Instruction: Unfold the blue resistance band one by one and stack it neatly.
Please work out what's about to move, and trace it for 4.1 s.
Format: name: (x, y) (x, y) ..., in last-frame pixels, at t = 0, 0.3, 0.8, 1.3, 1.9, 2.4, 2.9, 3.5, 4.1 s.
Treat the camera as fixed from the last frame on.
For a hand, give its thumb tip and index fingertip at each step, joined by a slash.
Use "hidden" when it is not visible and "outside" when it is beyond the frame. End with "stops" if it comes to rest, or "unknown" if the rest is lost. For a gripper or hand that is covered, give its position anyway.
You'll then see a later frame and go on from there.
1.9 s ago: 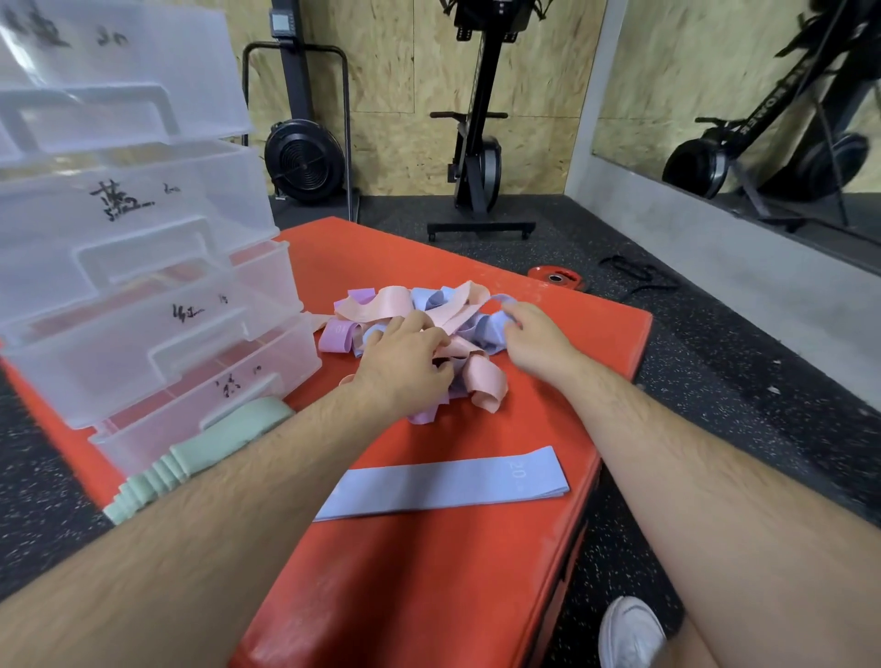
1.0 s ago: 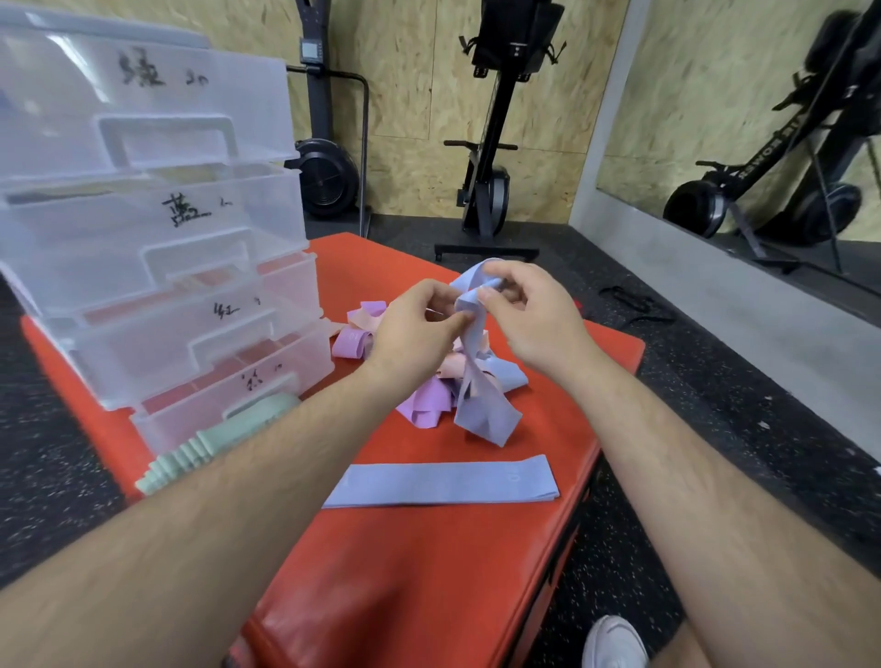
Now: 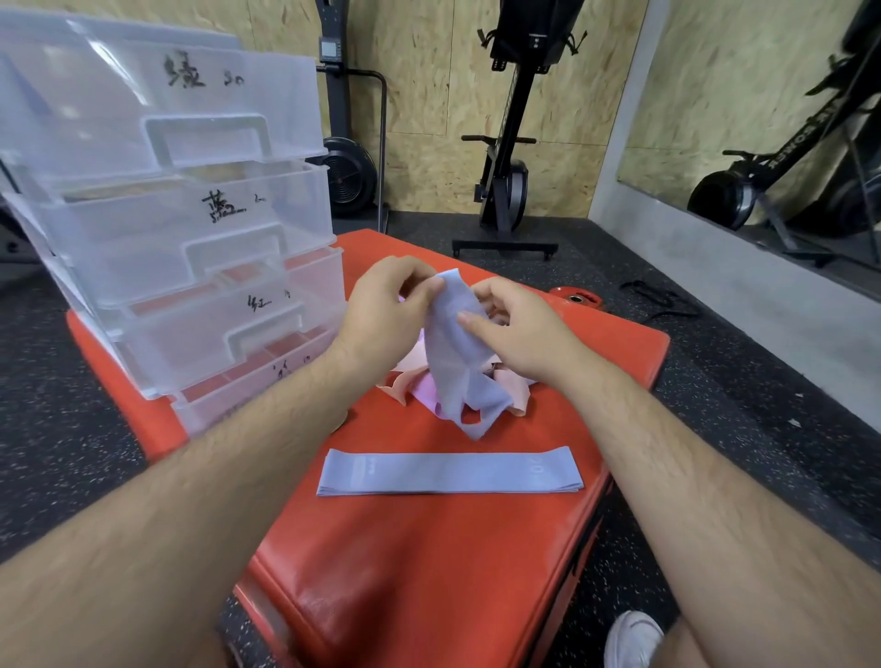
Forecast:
blue resistance band: (457, 355) (465, 365) (463, 368) (459, 380) (462, 481) (451, 493) (464, 492) (481, 463) (481, 463)
blue resistance band: (527, 368) (527, 368) (527, 368) (527, 368) (527, 368) (527, 368) (527, 368) (527, 368) (527, 321)
left hand: (434, 278)/(435, 289) (432, 270)/(444, 271) (450, 280)/(451, 287) (360, 292)/(362, 307) (337, 425)/(336, 431) (327, 464)/(334, 446) (401, 491)/(408, 466) (514, 400)/(520, 381) (519, 334)/(509, 315)
right hand: (460, 315)/(460, 306) (460, 311)/(461, 306) (454, 307)/(451, 303) (501, 406)/(508, 402) (558, 437)/(552, 424) (548, 462)/(545, 451) (519, 490)/(502, 457) (532, 383)/(530, 347) (547, 298)/(542, 299)

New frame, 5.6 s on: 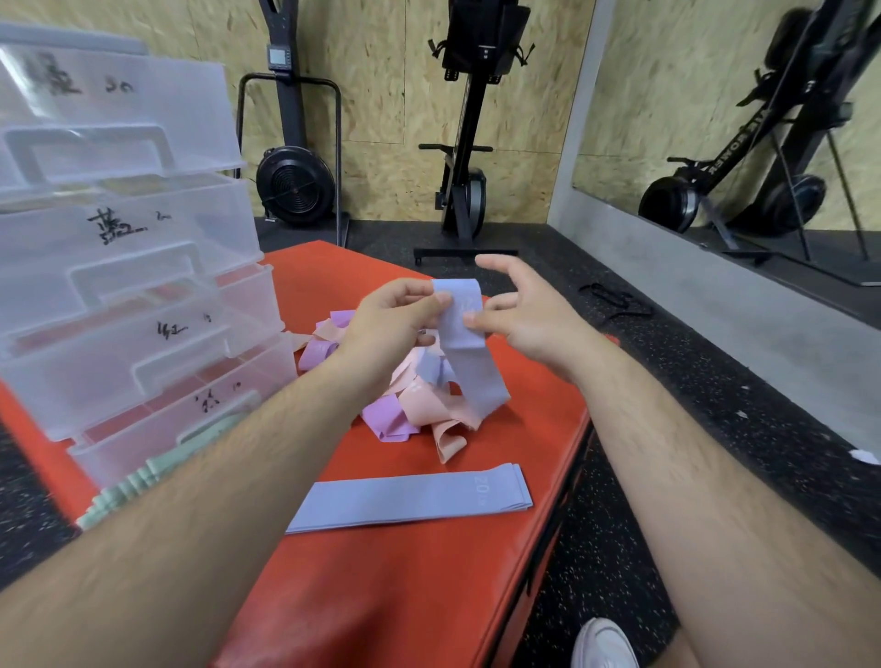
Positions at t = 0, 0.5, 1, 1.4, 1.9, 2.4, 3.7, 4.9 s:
blue resistance band: (468, 347) (463, 367) (473, 378) (453, 380) (433, 358) (411, 364) (406, 496) (395, 497)
left hand: (449, 298)/(443, 299) (460, 312)/(454, 310) (460, 309)/(471, 308) (420, 319)/(437, 299) (376, 309)/(381, 304) (296, 315)/(293, 303) (328, 529)/(343, 490) (378, 374)/(372, 375)
right hand: (467, 319)/(474, 263) (478, 321)/(473, 315) (479, 340)/(464, 334) (453, 345)/(442, 315) (461, 374)/(458, 357) (510, 382)/(523, 396) (479, 519)/(450, 473) (444, 389)/(431, 385)

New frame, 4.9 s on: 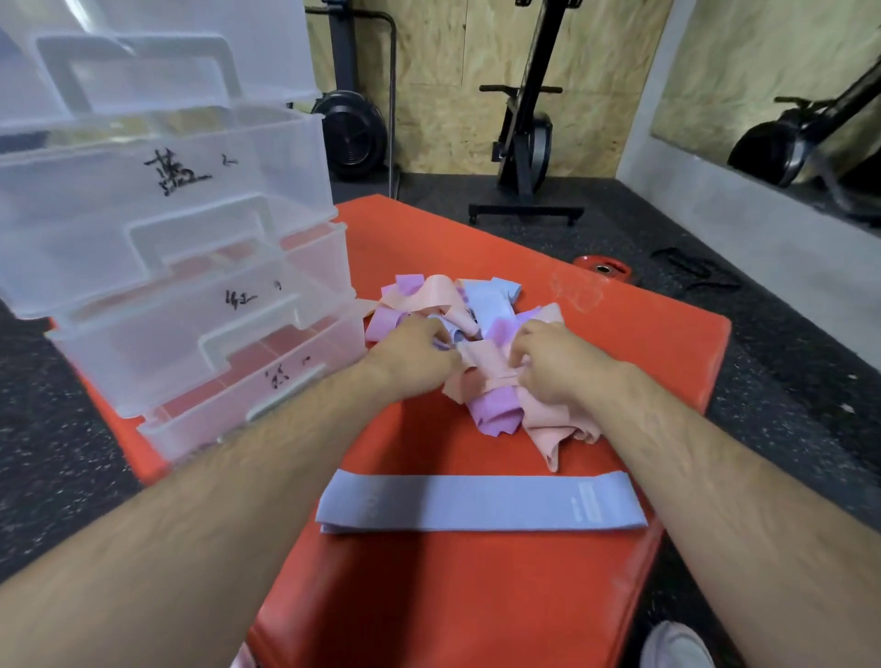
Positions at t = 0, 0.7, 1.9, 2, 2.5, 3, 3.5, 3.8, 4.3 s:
blue resistance band: (489, 299) (489, 299) (490, 320) (488, 298) (491, 287) (494, 345) (484, 360) (467, 339) (511, 447)
blue resistance band: (446, 331) (450, 328) (443, 372) (440, 388) (440, 395) stops
left hand: (458, 354)/(450, 355) (457, 364)/(459, 363) (430, 360)/(426, 360) (419, 351)/(435, 332) (495, 314)/(493, 243) (490, 282)/(473, 292) (469, 302)/(450, 304) (389, 261)/(377, 274) (346, 379)/(325, 386)
right hand: (528, 373)/(511, 367) (523, 342)/(509, 340) (514, 316)/(481, 296) (511, 286)/(482, 253) (509, 257)/(501, 222) (495, 298)/(490, 308) (468, 337)/(469, 330) (496, 356)/(507, 340) (640, 420)/(620, 396)

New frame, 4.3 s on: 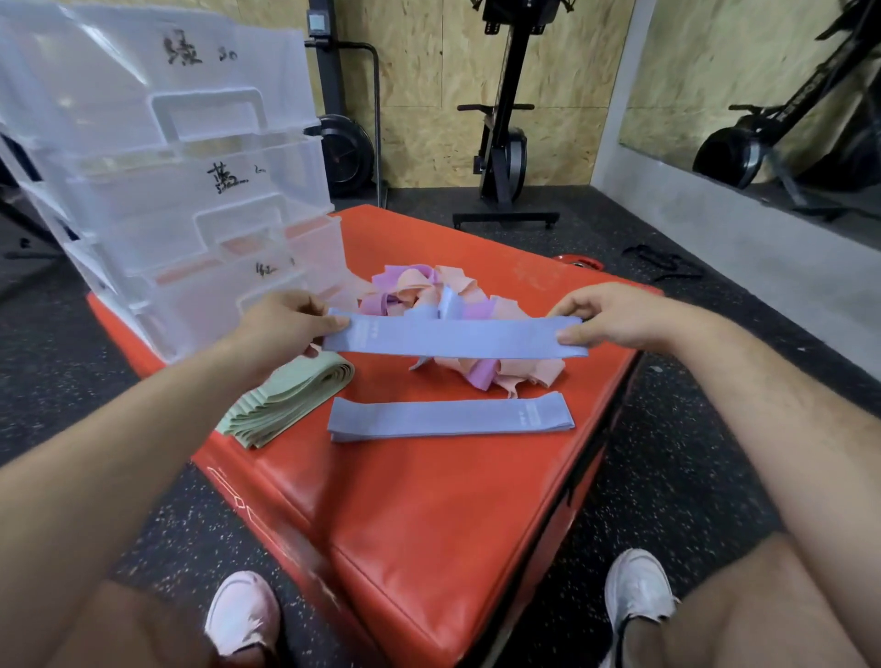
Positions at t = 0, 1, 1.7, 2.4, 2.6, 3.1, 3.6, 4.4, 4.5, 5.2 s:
blue resistance band: (454, 336) (464, 424) (435, 406) (435, 406) (435, 406) (435, 406) (435, 406) hidden hidden hidden
blue resistance band: (425, 303) (425, 303) (416, 318) (420, 341) (404, 345) (358, 315) (380, 296) (453, 410) (454, 411) (469, 411)
left hand: (346, 321)/(331, 326) (390, 436)/(402, 402) (423, 366)/(426, 364) (409, 337)/(407, 326) (394, 334)/(390, 320) (329, 296)/(335, 282) (281, 265)/(280, 247) (340, 402)/(349, 391) (337, 403)/(345, 398) (403, 434)/(414, 403)
right hand: (562, 342)/(549, 328) (541, 436)/(524, 396) (446, 354)/(455, 359) (414, 334)/(401, 329) (398, 336)/(389, 325) (379, 341)/(388, 332) (454, 317)/(455, 310) (553, 401)/(545, 386) (552, 399)/(543, 387) (538, 439)/(516, 401)

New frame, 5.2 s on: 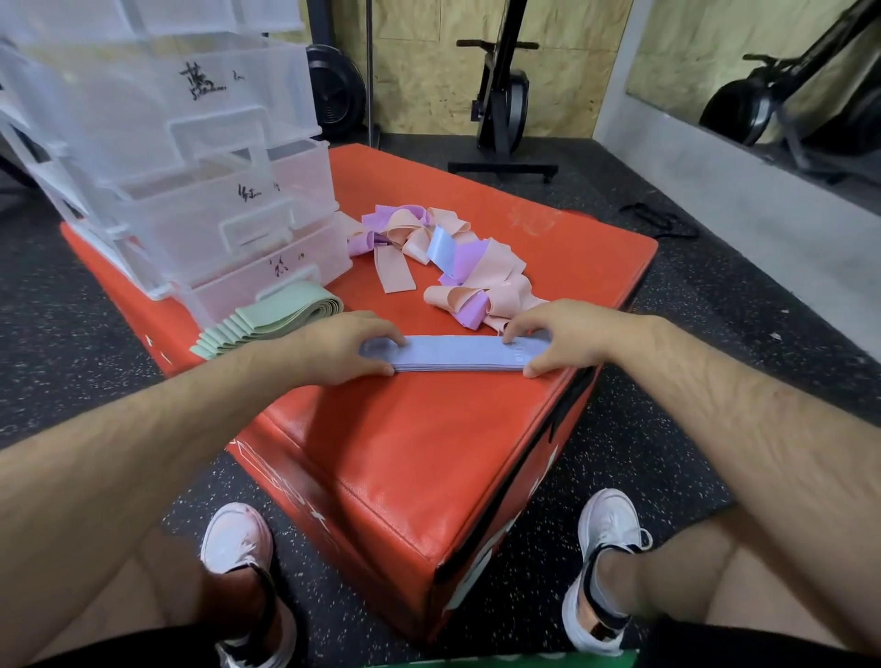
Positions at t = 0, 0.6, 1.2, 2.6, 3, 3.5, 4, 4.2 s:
blue resistance band: (457, 350) (437, 350) stops
blue resistance band: (442, 248) (442, 248) (444, 195) (422, 246) (420, 234) (404, 233) (375, 213) (375, 193)
left hand: (391, 370)/(403, 342) (429, 286)/(430, 262) (433, 251)/(428, 249) (428, 215)/(417, 208) (413, 181)/(409, 207) (399, 164)/(391, 191) (335, 152)/(323, 158) (290, 128)/(276, 127)
right hand: (524, 377)/(504, 342) (454, 268)/(439, 266) (464, 229)/(452, 222) (436, 263)/(423, 215) (434, 213)/(415, 201) (406, 208)/(403, 217) (401, 243)/(417, 242) (452, 243)/(459, 244)

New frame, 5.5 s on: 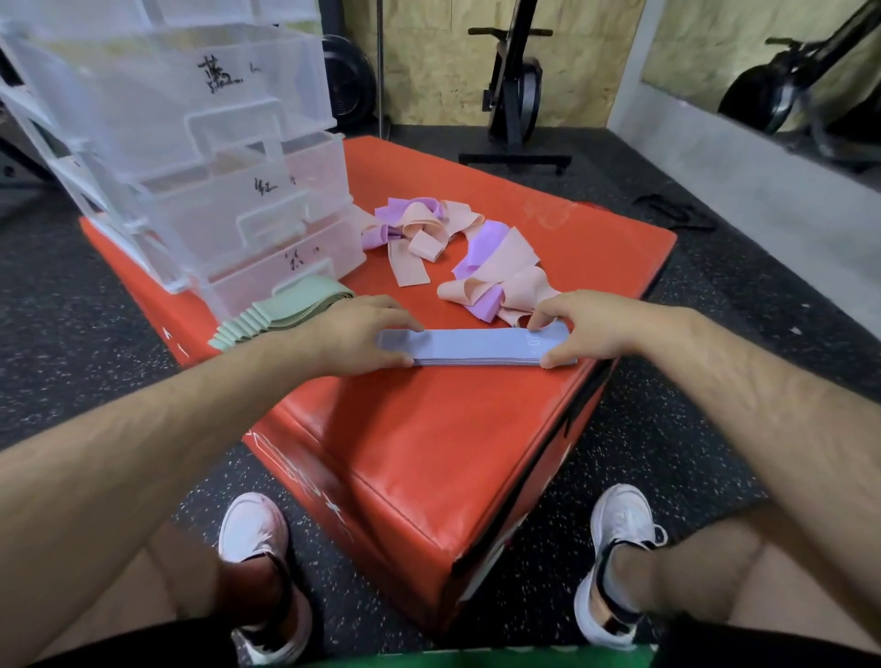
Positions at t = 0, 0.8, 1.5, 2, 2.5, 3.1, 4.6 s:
stack of blue resistance bands: (472, 355) (480, 345) (494, 347) (529, 354) (474, 354) (451, 350) (399, 269)
left hand: (413, 362)/(416, 336) (465, 376)/(475, 352) (472, 372)/(480, 354) (504, 387)/(523, 363) (438, 380)/(446, 361) (381, 344)/(396, 329) (415, 258)/(409, 237)
right hand: (543, 362)/(532, 327) (555, 343)/(563, 342) (562, 342)/(566, 338) (610, 324)/(609, 327) (536, 305)/(539, 308) (403, 329)/(416, 329) (421, 222)/(432, 187)

